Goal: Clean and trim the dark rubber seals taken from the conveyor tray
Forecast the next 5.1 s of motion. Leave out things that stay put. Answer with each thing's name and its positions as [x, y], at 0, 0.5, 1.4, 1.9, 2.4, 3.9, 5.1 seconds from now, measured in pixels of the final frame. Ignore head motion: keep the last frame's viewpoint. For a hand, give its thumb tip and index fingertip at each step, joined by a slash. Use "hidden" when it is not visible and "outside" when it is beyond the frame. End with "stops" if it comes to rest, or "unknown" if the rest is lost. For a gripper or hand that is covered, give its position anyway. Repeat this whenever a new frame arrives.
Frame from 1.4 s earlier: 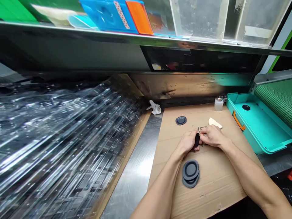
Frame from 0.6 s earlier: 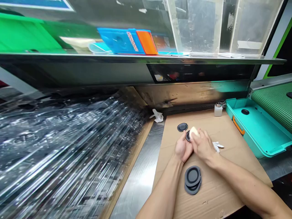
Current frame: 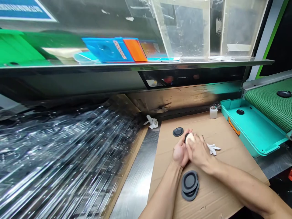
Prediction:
dark oval rubber seal: [187, 138] [186, 138] [188, 139] [189, 142] [188, 138] [178, 130] [185, 181]
cream half-round sponge: [190, 138] [201, 125] [194, 139] [193, 140] [208, 129] stops
left hand: [185, 135]/[188, 128] [179, 134]/[188, 130] [185, 134]/[191, 130] [188, 135]/[195, 134] [185, 134]/[189, 129] [181, 134]/[177, 121] [185, 189]/[191, 173]
right hand: [188, 143]/[188, 140] [200, 129]/[200, 124] [193, 140]/[190, 135] [195, 136]/[195, 132] [208, 128]/[209, 126] [208, 129]/[209, 127] [208, 129]/[209, 129]

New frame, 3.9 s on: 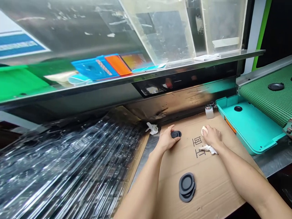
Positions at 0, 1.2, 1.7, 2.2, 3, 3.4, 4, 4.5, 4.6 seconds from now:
dark oval rubber seal: [175, 134] [179, 185] hidden hidden [178, 188] stops
dark oval rubber seal: [276, 86] [276, 86] [276, 86] [261, 86] [185, 142] [182, 145] [187, 143] stops
cream half-round sponge: [204, 130] [206, 131] hidden hidden [190, 134] [181, 140] [192, 136] [187, 145] [185, 150]
left hand: [179, 137]/[175, 126] [182, 192]/[188, 176] [234, 119]/[230, 112] [264, 89]/[256, 89] [181, 139]/[185, 136] [182, 139]/[188, 135] [184, 138]/[188, 136] [185, 138]/[190, 137] [185, 138]/[190, 138]
right hand: [204, 131]/[206, 128] [205, 131]/[206, 130] [203, 133]/[204, 132] [204, 134]/[204, 132] [191, 138]/[193, 131] [183, 144]/[184, 139] [194, 139]/[194, 130] [189, 143]/[189, 141] [188, 145]/[188, 143]

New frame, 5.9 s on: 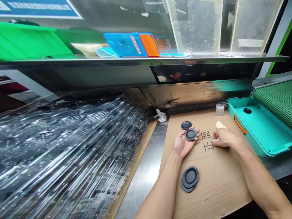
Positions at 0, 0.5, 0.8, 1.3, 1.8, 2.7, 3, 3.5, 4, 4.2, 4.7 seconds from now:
dark oval rubber seal: [191, 134] [195, 139] [197, 142] [198, 143] [199, 144] [188, 137] [187, 137] [194, 135] [195, 136] [192, 135] [190, 135]
cream half-round sponge: [220, 125] [220, 125] [220, 125] [220, 125] [220, 125] [220, 125] [215, 127] [192, 142] [209, 125] [214, 124] [209, 122]
small white cloth: [214, 141] [198, 134] [198, 135] [201, 136] [202, 136] [207, 135] [226, 141] stops
left hand: [187, 130]/[194, 127] [191, 128]/[200, 139] [196, 130]/[202, 145] [200, 132]/[203, 148] [200, 132]/[203, 148] [187, 131]/[197, 135] [184, 131]/[195, 133] [190, 130]/[198, 128] [190, 131]/[197, 128] [187, 131]/[195, 129] [185, 130]/[193, 128]
right hand: [214, 139]/[216, 137] [200, 135]/[199, 138] [200, 136]/[200, 140] [202, 139]/[204, 143] [203, 138]/[204, 142] [206, 131]/[207, 132] [215, 129]/[214, 125] [193, 143]/[192, 140] [207, 129]/[207, 128] [212, 127]/[212, 125] [208, 128]/[208, 124]

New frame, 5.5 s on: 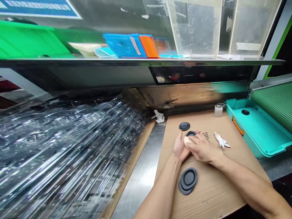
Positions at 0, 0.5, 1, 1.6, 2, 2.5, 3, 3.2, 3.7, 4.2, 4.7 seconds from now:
dark oval rubber seal: [191, 136] [191, 136] [191, 134] [194, 141] [192, 142] [191, 177] [195, 175] [194, 176] [196, 178] [188, 182] [196, 180]
cream half-round sponge: [188, 141] [201, 128] [225, 126] stops
small white cloth: [222, 141] [222, 141] [222, 142] [204, 133] [206, 132] [206, 133] [208, 133] [210, 133] stops
left hand: [184, 129]/[196, 129] [187, 131]/[194, 129] [197, 136]/[183, 122] [198, 137]/[196, 138] [197, 147]/[194, 135] [196, 186]/[199, 163] [196, 179]/[199, 163] [195, 178]/[197, 165] [198, 183]/[198, 173] [194, 179]/[190, 177] [196, 190]/[199, 177]
right hand: [191, 145]/[187, 143] [202, 135]/[200, 132] [214, 134]/[218, 132] [205, 133]/[205, 133] stops

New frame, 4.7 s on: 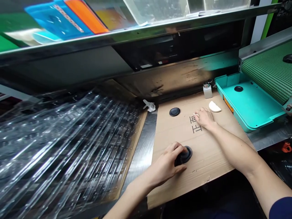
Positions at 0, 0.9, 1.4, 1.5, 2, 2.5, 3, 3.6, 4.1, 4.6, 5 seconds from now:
dark oval rubber seal: [182, 157] [179, 150] hidden hidden hidden [171, 161] stops
dark oval rubber seal: [239, 89] [239, 89] [240, 91] [237, 91] [215, 90] [180, 122] [181, 117] [177, 120] [184, 124] [181, 121] [182, 120]
small white cloth: [196, 115] [194, 116] hidden hidden hidden [194, 113] [194, 113] [196, 110] [188, 118] [207, 80] [209, 81]
left hand: [184, 165]/[187, 154] [187, 145]/[185, 138] [246, 93]/[245, 92] [248, 93]/[247, 92] [221, 87]/[220, 87] [179, 117]/[180, 116] [175, 114]/[180, 109] [173, 114]/[179, 116] [179, 113]/[190, 120] [171, 111]/[185, 114] [170, 111]/[185, 113]

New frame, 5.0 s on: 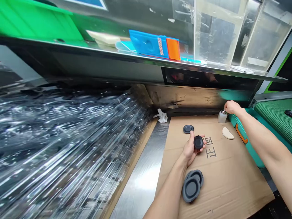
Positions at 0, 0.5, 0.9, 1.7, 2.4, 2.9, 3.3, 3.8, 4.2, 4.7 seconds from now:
dark oval rubber seal: [198, 142] [199, 144] [202, 147] [203, 149] [202, 149] [203, 149] [199, 146] [198, 140] stops
cream half-round sponge: [228, 133] [228, 133] [228, 133] [228, 133] [228, 133] [228, 133] [228, 133] [214, 129] [204, 133] [208, 133]
small white cloth: [225, 110] [206, 137] [207, 141] hidden hidden hidden [209, 142] [219, 143] [226, 144] [226, 144]
left hand: [193, 131]/[204, 136] [196, 133]/[205, 141] [201, 136]/[207, 149] [202, 137]/[207, 150] [202, 138]/[206, 150] [202, 139]/[207, 151] [198, 137]/[205, 143] [195, 135]/[202, 134] stops
right hand: [227, 111]/[225, 111] [205, 133]/[205, 134] [205, 141]/[205, 143] [204, 143]/[204, 144] [203, 143]/[204, 145] [204, 143]/[204, 145] [208, 139]/[208, 142] [211, 134]/[212, 129] [197, 142]/[197, 139] [204, 140]/[204, 138]

